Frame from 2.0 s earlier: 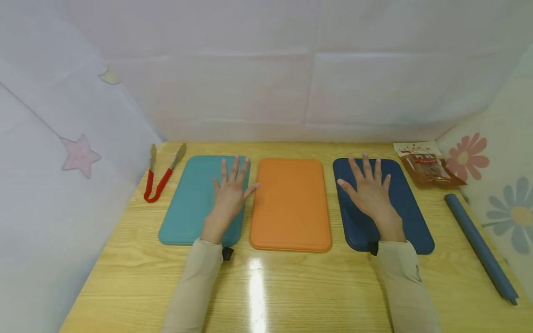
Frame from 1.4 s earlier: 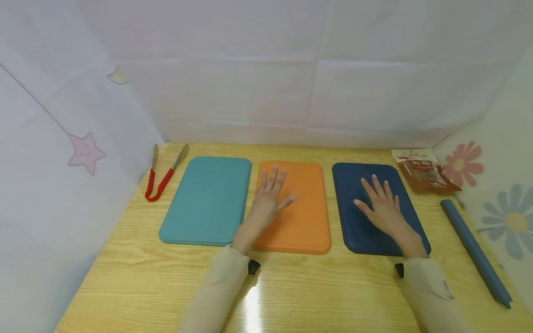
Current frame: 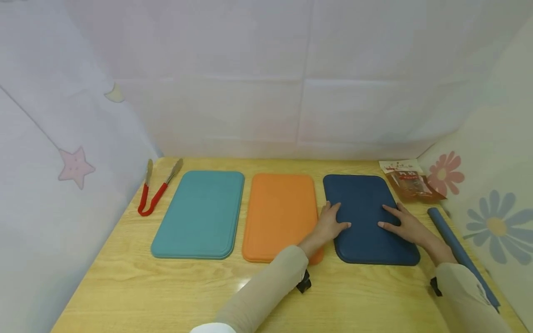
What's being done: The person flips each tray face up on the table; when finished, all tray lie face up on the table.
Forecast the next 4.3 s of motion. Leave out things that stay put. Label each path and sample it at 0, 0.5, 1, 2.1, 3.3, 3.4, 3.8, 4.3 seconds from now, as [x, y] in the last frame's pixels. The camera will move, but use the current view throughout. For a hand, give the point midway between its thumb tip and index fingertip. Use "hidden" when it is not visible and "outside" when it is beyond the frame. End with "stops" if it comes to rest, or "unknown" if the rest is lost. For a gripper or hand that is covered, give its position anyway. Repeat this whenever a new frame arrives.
dark blue tray: [366, 217] [366, 216] [366, 216] [370, 214] [372, 207] [372, 206] [372, 202] [373, 200]
left hand: [338, 212] [334, 218] [335, 218] [335, 217] [335, 217] [337, 220] [346, 236] [351, 244]
right hand: [374, 214] [374, 214] [374, 212] [400, 202] [398, 183] [399, 183] [398, 177] [393, 169]

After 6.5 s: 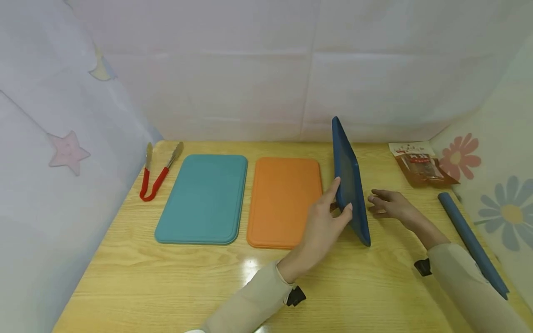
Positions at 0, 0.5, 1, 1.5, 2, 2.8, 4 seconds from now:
dark blue tray: [351, 180] [355, 188] [365, 203] [374, 206] [377, 208] [383, 207] [383, 207]
left hand: [339, 190] [331, 181] [326, 179] [331, 194] [330, 196] [304, 187] [258, 197]
right hand: [364, 194] [367, 201] [388, 203] [400, 202] [404, 202] unknown

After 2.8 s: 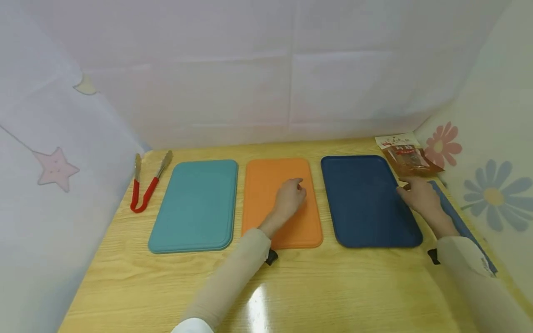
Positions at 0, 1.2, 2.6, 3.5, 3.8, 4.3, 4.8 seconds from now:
orange tray: [281, 202] [281, 202] [282, 200] [286, 194] [287, 193] stops
left hand: [296, 185] [251, 200] [250, 201] [260, 228] [262, 231] [271, 235] [281, 231]

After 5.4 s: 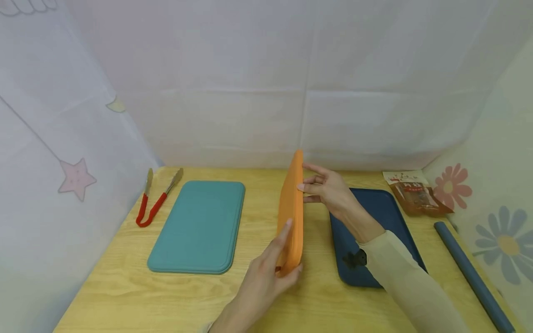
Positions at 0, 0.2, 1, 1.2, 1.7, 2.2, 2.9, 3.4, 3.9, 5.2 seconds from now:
orange tray: [291, 211] [289, 208] [279, 216] [278, 218] [275, 221] [280, 230] [285, 232] stops
left hand: [288, 246] [290, 239] [270, 234] [259, 231] [238, 222] [236, 207] [242, 216] [245, 217] [245, 217] [177, 213]
right hand: [292, 175] [290, 174] [294, 198] [293, 214] [298, 223] [305, 223] [314, 218] [315, 215] [314, 215] [247, 204]

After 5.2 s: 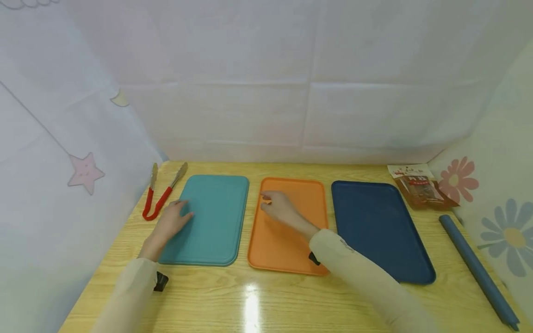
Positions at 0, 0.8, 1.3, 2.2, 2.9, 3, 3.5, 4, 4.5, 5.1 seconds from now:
teal tray: [206, 219] [205, 219] [205, 218] [205, 215] [210, 211] [210, 210] [211, 207] [215, 201] [214, 201] [207, 203]
left hand: [183, 207] [176, 212] [176, 212] [176, 222] [178, 247] [179, 248] [178, 252] [182, 250] [184, 250] [180, 250]
right hand: [252, 198] [228, 217] [231, 205] [231, 191] [230, 182] [230, 181] [227, 174] [226, 168] [225, 165] [231, 202]

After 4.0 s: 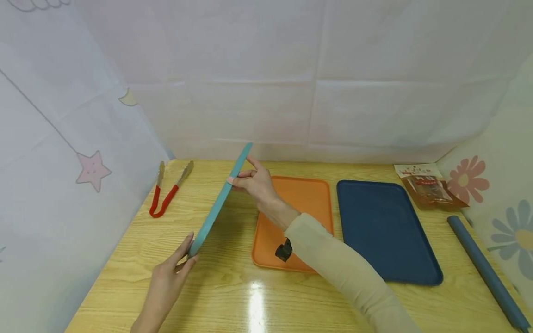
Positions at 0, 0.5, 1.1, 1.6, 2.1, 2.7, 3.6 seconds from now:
teal tray: [220, 200] [219, 200] [211, 201] [195, 208] [197, 211] [205, 218] [211, 216]
left hand: [187, 247] [189, 247] [185, 247] [173, 240] [170, 236] [156, 201] [171, 210]
right hand: [230, 167] [230, 164] [236, 200] [231, 217] [230, 219] [241, 215] [243, 205]

